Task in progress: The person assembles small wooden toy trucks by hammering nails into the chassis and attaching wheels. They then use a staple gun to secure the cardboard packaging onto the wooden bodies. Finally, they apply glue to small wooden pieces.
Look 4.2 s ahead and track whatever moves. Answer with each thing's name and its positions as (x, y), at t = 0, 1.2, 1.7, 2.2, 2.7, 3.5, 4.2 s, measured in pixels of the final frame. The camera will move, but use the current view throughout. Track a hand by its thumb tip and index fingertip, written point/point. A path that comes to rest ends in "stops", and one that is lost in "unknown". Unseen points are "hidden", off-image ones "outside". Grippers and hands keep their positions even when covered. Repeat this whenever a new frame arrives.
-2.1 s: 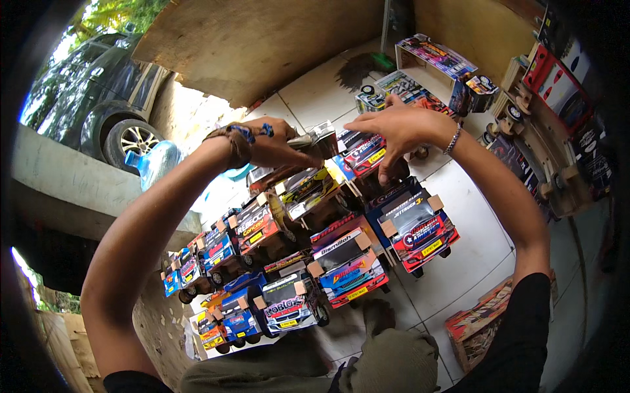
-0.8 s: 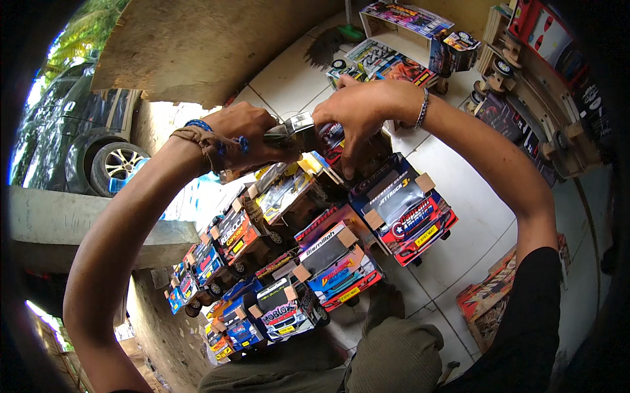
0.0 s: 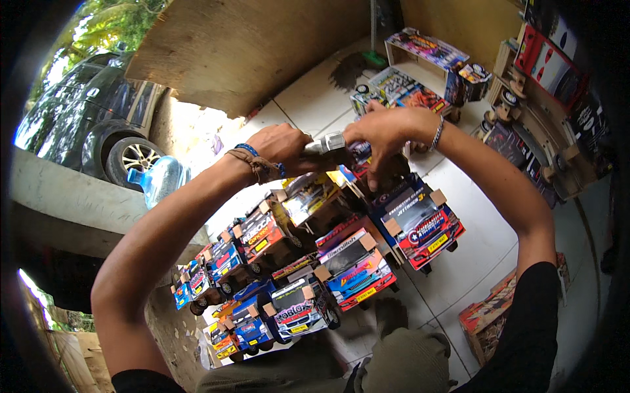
metal staple gun: (317, 152) (289, 188) (290, 183) (285, 190) (263, 196) (270, 199) (269, 199)
left hand: (328, 173)/(297, 156) (296, 194)/(274, 188) (307, 188)/(272, 194) (303, 192)/(267, 198) (273, 223)/(242, 209) (280, 216)/(243, 207) (282, 212)/(248, 209)
right hand: (378, 190)/(347, 155) (346, 209)/(318, 163) (343, 209)/(313, 168) (348, 210)/(311, 159) (325, 229)/(289, 185) (324, 232)/(294, 189) (322, 232)/(302, 188)

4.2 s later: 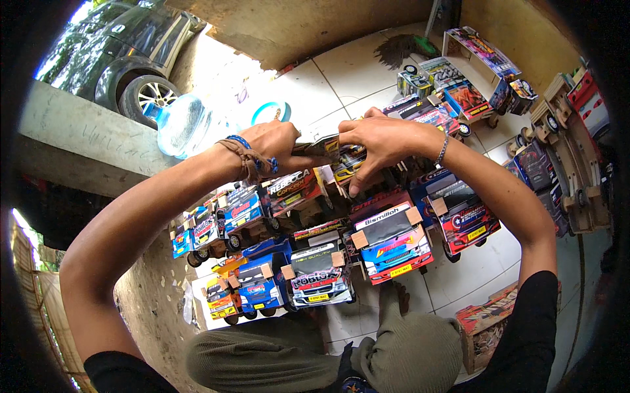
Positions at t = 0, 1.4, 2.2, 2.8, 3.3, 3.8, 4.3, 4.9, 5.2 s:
metal staple gun: (310, 151) (278, 175) (275, 175) (278, 173) (271, 177) (246, 187) (252, 182) (253, 177) (255, 176)
left hand: (323, 168)/(282, 158) (284, 185)/(255, 178) (290, 183)/(257, 189) (287, 176)/(264, 184) (285, 179)/(250, 188) (254, 207)/(222, 198) (257, 205)/(225, 189) (257, 202)/(224, 187) (259, 200)/(227, 187)
right hand: (360, 197)/(343, 149) (327, 209)/(313, 157) (322, 206)/(315, 161) (322, 205)/(314, 162) (328, 209)/(308, 147) (299, 225)/(286, 174) (294, 222)/(279, 175) (295, 224)/(280, 174) (295, 223)/(285, 174)

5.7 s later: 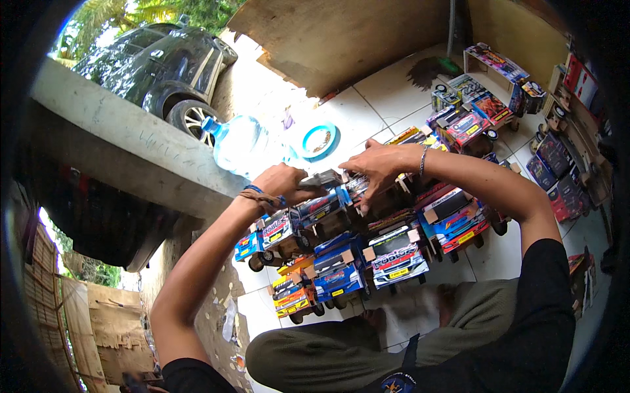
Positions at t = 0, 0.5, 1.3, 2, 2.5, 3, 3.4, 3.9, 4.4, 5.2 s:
metal staple gun: (319, 183) (304, 199) (305, 200) (307, 202) (312, 201) (280, 206) (286, 209) (285, 203) (281, 203) (282, 207)
left hand: (321, 196)/(295, 187) (311, 211)/(287, 209) (312, 204)/(288, 206) (320, 203)/(286, 217) (324, 198)/(297, 217) (293, 208)/(260, 222) (292, 224)/(268, 216) (291, 223)/(267, 211) (287, 220)/(258, 209) (283, 219)/(262, 212)
right hand: (368, 215)/(343, 168) (346, 222)/(336, 181) (342, 223)/(336, 184) (343, 224)/(337, 184) (344, 223)/(335, 183) (347, 223)/(329, 178) (325, 235)/(309, 195) (323, 237)/(311, 196) (319, 237)/(297, 197) (319, 238)/(300, 200)

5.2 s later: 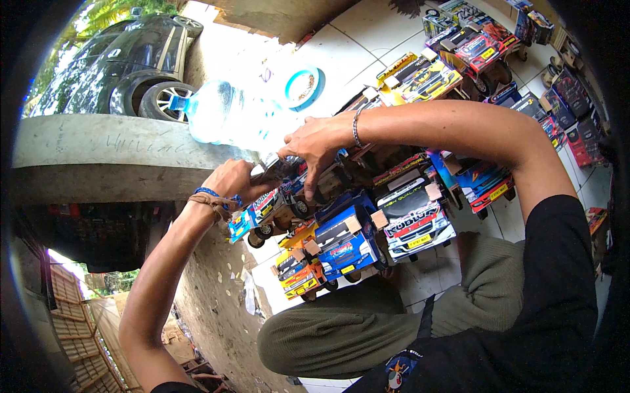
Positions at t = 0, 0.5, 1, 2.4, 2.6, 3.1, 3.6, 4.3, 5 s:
metal staple gun: (268, 173) (270, 174) (241, 194) (252, 196) (255, 194) (251, 195) (244, 207) (238, 203) (240, 195)
left hand: (272, 187)/(247, 183) (278, 186)/(258, 179) (250, 204)/(226, 207) (263, 195)/(242, 211) (267, 191)/(251, 208) (259, 198)/(241, 202) (251, 220)/(237, 215) (246, 217)/(227, 209) (243, 212)/(228, 204)
right hand: (317, 202)/(288, 159) (318, 197)/(294, 156) (307, 207)/(277, 156) (294, 213)/(278, 171) (295, 210)/(278, 170) (299, 207)/(279, 163) (283, 225)/(259, 189) (280, 227)/(262, 194) (278, 227)/(259, 191)

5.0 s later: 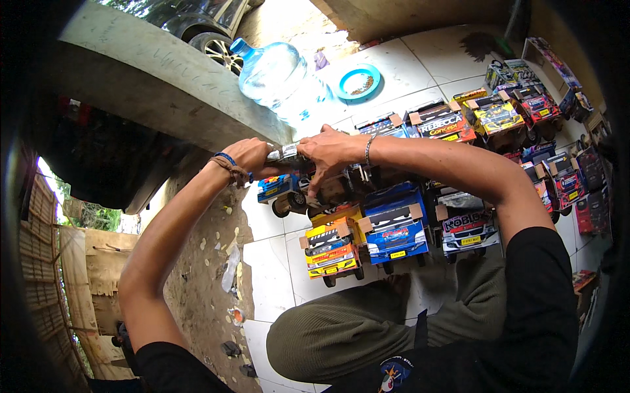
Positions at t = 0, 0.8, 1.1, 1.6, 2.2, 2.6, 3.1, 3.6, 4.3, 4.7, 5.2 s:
metal staple gun: (282, 156) (255, 160) (252, 172) (260, 177) (260, 177) (263, 176) (264, 183) (245, 186) (242, 182) stops
left hand: (280, 174)/(265, 162) (261, 170)/(248, 162) (259, 183)/(239, 182) (273, 187)/(247, 189) (273, 185)/(248, 190) (274, 182)/(256, 192) (274, 185)/(256, 186) (252, 200)/(236, 191) stops
right hand: (315, 200)/(303, 160) (311, 199)/(296, 149) (298, 206)/(294, 162) (292, 202)/(291, 164) (291, 201)/(291, 166) (291, 202)/(286, 165) (295, 200)/(287, 163) (279, 208)/(270, 168) (272, 208)/(272, 178) stops

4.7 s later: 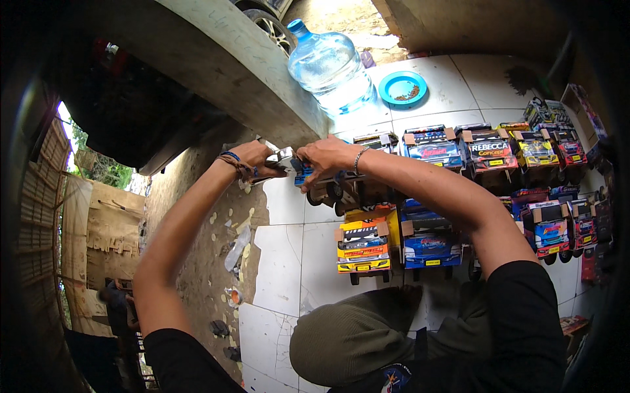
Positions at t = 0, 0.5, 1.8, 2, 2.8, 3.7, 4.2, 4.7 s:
metal staple gun: (279, 161) (280, 160) (330, 290) (333, 292) (330, 301) hidden hidden hidden
left hand: (283, 179)/(265, 166) (284, 177)/(270, 167) (344, 294)/(327, 288) (347, 297)/(330, 289) (374, 317)/(372, 301) unknown
right hand: (304, 194)/(309, 163) (304, 194)/(310, 166) (387, 84)/(385, 76) (404, 107)/(401, 101) (550, 132)/(546, 125) outside/(475, 392) (434, 385)/(430, 381) (458, 386)/(459, 382)

